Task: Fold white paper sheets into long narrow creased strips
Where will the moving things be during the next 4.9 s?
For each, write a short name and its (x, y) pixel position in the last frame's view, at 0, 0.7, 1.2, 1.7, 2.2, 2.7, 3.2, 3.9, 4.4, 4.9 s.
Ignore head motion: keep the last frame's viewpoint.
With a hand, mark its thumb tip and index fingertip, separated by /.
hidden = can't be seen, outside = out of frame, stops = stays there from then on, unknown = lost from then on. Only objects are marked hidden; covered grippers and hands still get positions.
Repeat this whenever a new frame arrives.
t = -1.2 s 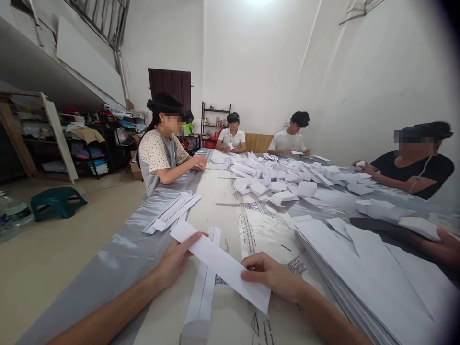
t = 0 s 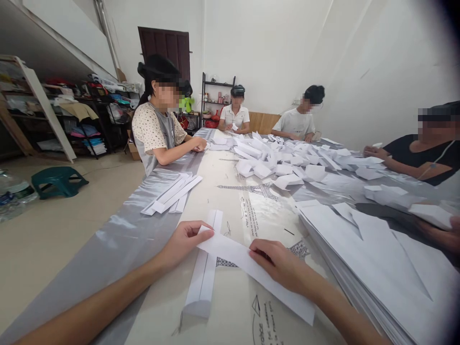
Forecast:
white paper strip: (248, 263) (239, 283) (239, 299) (238, 304) (239, 285) (241, 269) (237, 272) (228, 265) (238, 262) (237, 247)
left hand: (214, 231)/(215, 238) (215, 232)/(205, 247) (221, 257)/(220, 262) (223, 267)/(223, 274) (210, 228)/(205, 241) (202, 217)/(198, 230) (207, 227)/(205, 229) (206, 224)/(206, 223) (205, 224)/(205, 230) (202, 223)/(199, 234)
right hand: (251, 252)/(258, 266) (235, 261)/(244, 278) (232, 271)/(246, 287) (229, 275)/(241, 290) (237, 260)/(244, 278) (245, 253)/(257, 274) (241, 258)/(251, 278) (236, 260)/(250, 279) (253, 259)/(268, 280) (266, 246)/(271, 263)

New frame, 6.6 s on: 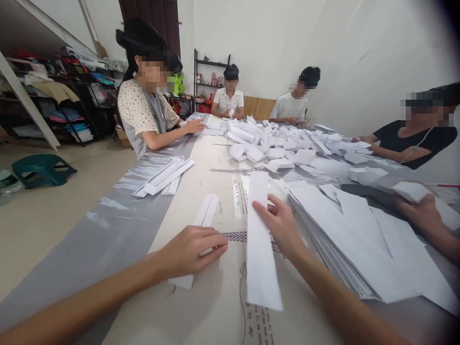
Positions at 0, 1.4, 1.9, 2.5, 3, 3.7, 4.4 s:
white paper strip: (259, 235) (245, 260) (247, 258) (242, 254) (239, 253) (239, 258) (238, 258)
left hand: (223, 248)/(227, 251) (216, 236)/(225, 230) (215, 234)/(224, 230) (208, 228)/(218, 226) (210, 229)/(218, 225) (209, 229)/(216, 227) (205, 224)/(210, 222)
right hand: (254, 202)/(255, 203) (232, 234)/(227, 215) (236, 232)/(232, 219) (230, 226)/(217, 219) (234, 234)/(229, 221) (224, 236)/(216, 224) (223, 243)/(212, 231)

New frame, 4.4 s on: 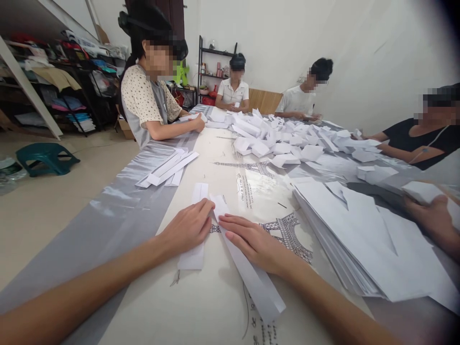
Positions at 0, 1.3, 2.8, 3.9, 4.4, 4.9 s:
white paper strip: (241, 251) (242, 250) (233, 231) stops
left hand: (209, 216)/(214, 215) (214, 222)/(221, 214) (213, 220)/(211, 206) stops
right hand: (227, 235)/(216, 223) (228, 237)/(217, 222) (245, 253)/(239, 241) (229, 248)/(218, 240) (232, 250)/(221, 242) (235, 249)/(224, 248)

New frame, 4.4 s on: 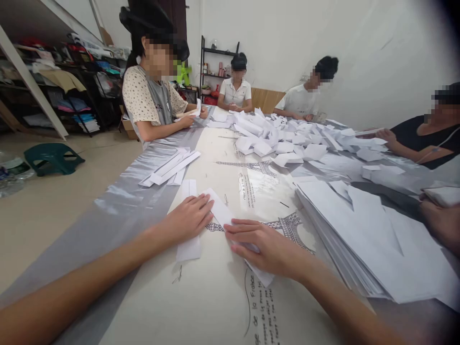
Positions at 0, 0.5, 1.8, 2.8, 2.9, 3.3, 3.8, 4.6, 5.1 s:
left hand: (212, 216)/(215, 205) (217, 215)/(215, 204) (220, 221)/(216, 203) stops
right hand: (234, 248)/(222, 241) (237, 247)/(226, 246) (241, 247)/(225, 232) (232, 246)/(215, 233) (232, 245)/(215, 234) (231, 245)/(216, 234) (232, 246)/(216, 239) (237, 262)/(225, 256) (239, 273)/(235, 270)

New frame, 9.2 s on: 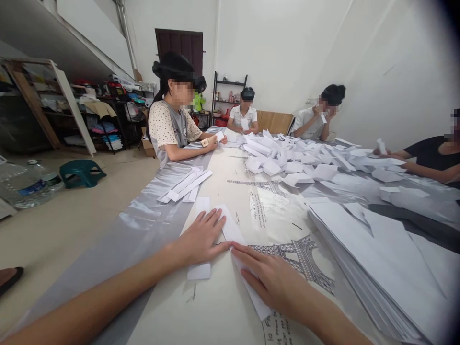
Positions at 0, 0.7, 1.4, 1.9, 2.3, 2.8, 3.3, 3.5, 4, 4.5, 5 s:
right hand: (248, 269)/(231, 256) (250, 273)/(255, 291) (252, 282)/(275, 308) (247, 263)/(253, 278) (252, 263)/(244, 262) (252, 255)/(245, 235) (252, 257)/(243, 238) (251, 255)/(242, 244) (249, 259)/(239, 253) (245, 263)/(236, 255) (248, 262)/(236, 258)

